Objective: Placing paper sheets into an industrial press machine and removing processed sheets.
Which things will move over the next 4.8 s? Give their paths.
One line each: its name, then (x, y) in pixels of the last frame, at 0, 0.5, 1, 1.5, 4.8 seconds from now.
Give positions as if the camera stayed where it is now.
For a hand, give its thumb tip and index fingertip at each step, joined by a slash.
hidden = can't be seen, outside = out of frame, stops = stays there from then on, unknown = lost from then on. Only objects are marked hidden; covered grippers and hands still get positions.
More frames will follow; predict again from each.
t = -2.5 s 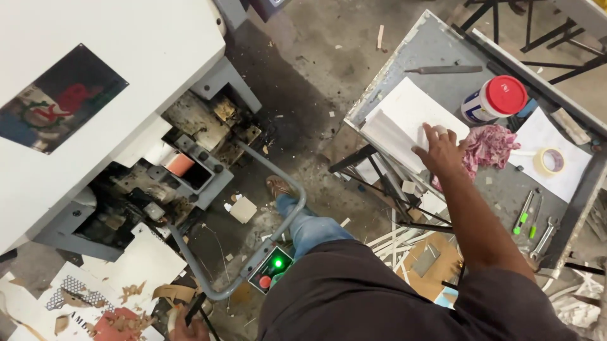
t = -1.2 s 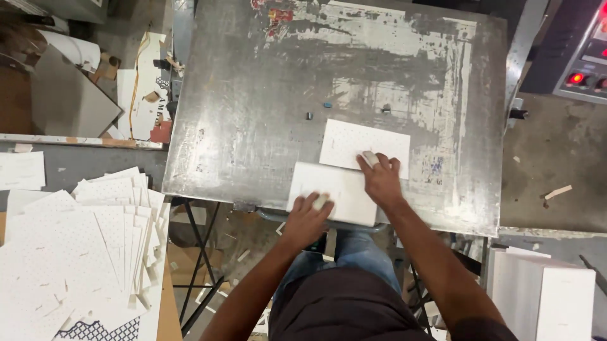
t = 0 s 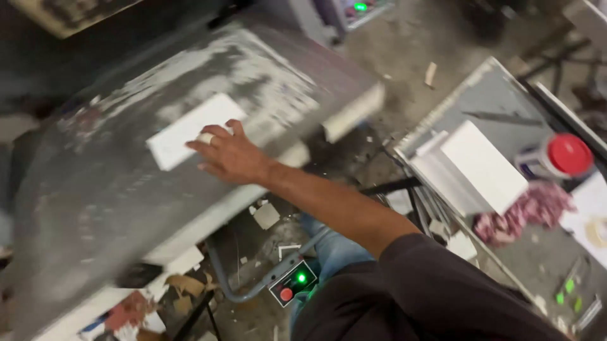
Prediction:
white paper sheet: (484, 166) (490, 167) (480, 160) (495, 132) hidden
white paper sheet: hidden hidden hidden (476, 171) (490, 149)
right hand: (211, 172)/(198, 146) (445, 167)/(466, 141) (472, 193)/(476, 185) (519, 169)/(513, 163) (501, 177)/(498, 174)

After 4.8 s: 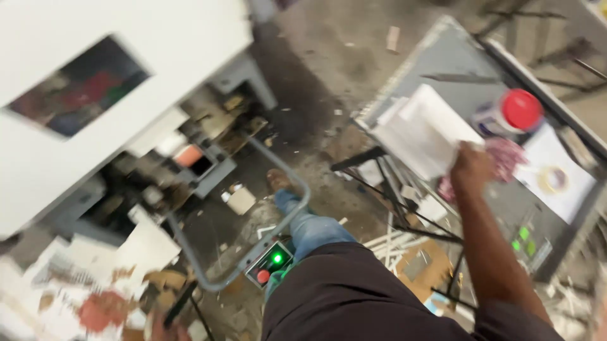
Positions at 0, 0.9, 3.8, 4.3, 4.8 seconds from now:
white paper sheet: (450, 121) (211, 142) hidden (176, 179) (218, 242)
white paper sheet: hidden (413, 160) (449, 88) (229, 109) (189, 187)
left hand: (178, 314)/(166, 302) (237, 214)/(207, 196) (183, 267)/(184, 251) (216, 193)/(190, 175) (246, 265)/(226, 244)
right hand: (461, 149)/(458, 146) (245, 148)/(236, 147) (452, 112)/(450, 105) (297, 104)/(291, 99) (225, 191)/(211, 188)

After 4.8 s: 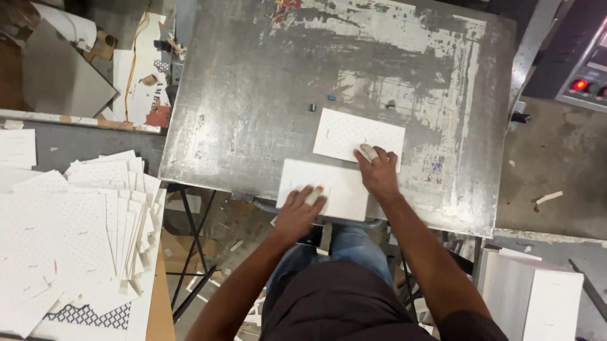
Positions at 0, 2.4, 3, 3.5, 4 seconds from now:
white paper sheet: (358, 138) hidden (375, 108) (332, 183) (248, 188)
white paper sheet: (553, 306) outside (515, 148) (368, 134) (359, 128)
left hand: (317, 223)/(323, 195) (211, 197)/(214, 181) (373, 146)/(373, 117) (323, 213)/(328, 190) (224, 213)/(234, 190)
right hand: (362, 163)/(357, 151) outside (520, 180)/(521, 172) (366, 157)/(361, 144) (354, 152)/(354, 132)

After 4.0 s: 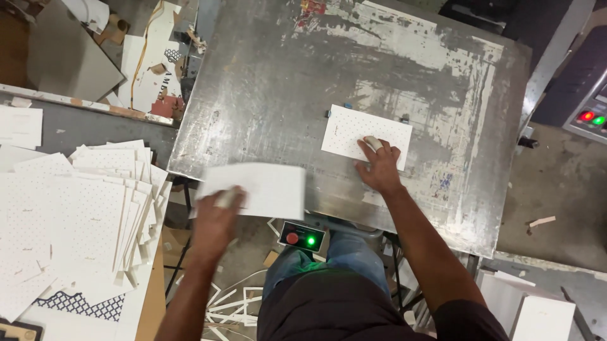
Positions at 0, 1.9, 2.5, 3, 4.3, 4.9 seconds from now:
white paper sheet: (366, 138) hidden (387, 118) (333, 196) hidden hidden
white paper sheet: (544, 320) (577, 327) (503, 157) (369, 146) hidden hidden
white paper sheet: hidden hidden (553, 337) (553, 337) (553, 337) (596, 338)
left hand: (226, 213)/(239, 191) (231, 187)/(227, 170) (370, 157)/(374, 128) (313, 226)/(322, 202) (141, 240)/(128, 244) unknown
right hand: (358, 162)/(359, 142) outside (503, 193)/(501, 180) (367, 171)/(362, 157) (401, 76)/(420, 49) (530, 285)/(568, 287)

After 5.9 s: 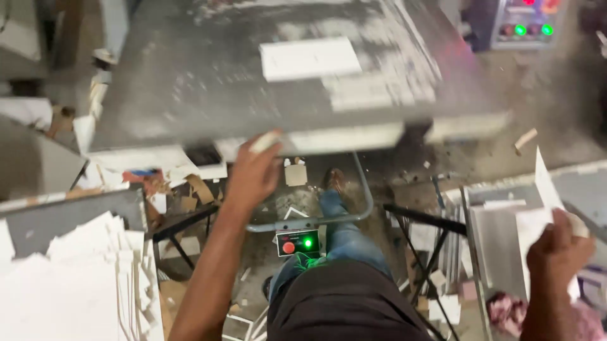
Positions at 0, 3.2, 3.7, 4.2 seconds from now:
white paper sheet: (548, 188) hidden (306, 96) (289, 181)
white paper sheet: (539, 244) (575, 234) (409, 84) (312, 125)
left hand: (276, 163)/(279, 144) (230, 215)/(227, 200) (314, 142)/(311, 113) (288, 211)/(290, 190)
right hand: (554, 234)/(550, 221) (575, 238)/(578, 231) (430, 116)/(420, 106) (326, 145)/(313, 136)

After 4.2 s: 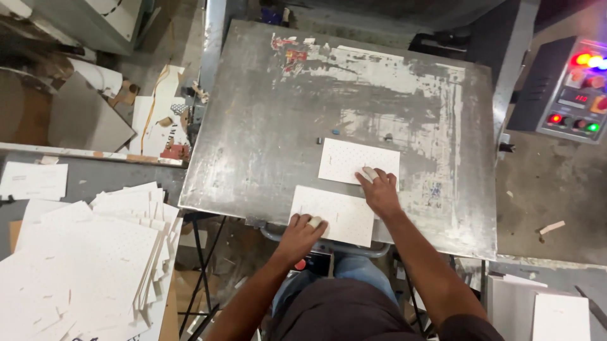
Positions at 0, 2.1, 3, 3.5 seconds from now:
white paper sheet: (358, 164) hidden (375, 122) (349, 218)
white paper sheet: (561, 319) outside (536, 203) (366, 179)
left hand: (317, 241)/(324, 222) (244, 275)/(242, 260) (364, 179)/(371, 155) (344, 259)/(344, 226)
right hand: (367, 187)/(358, 175) outside (543, 245)/(539, 233) (374, 202)/(365, 190)

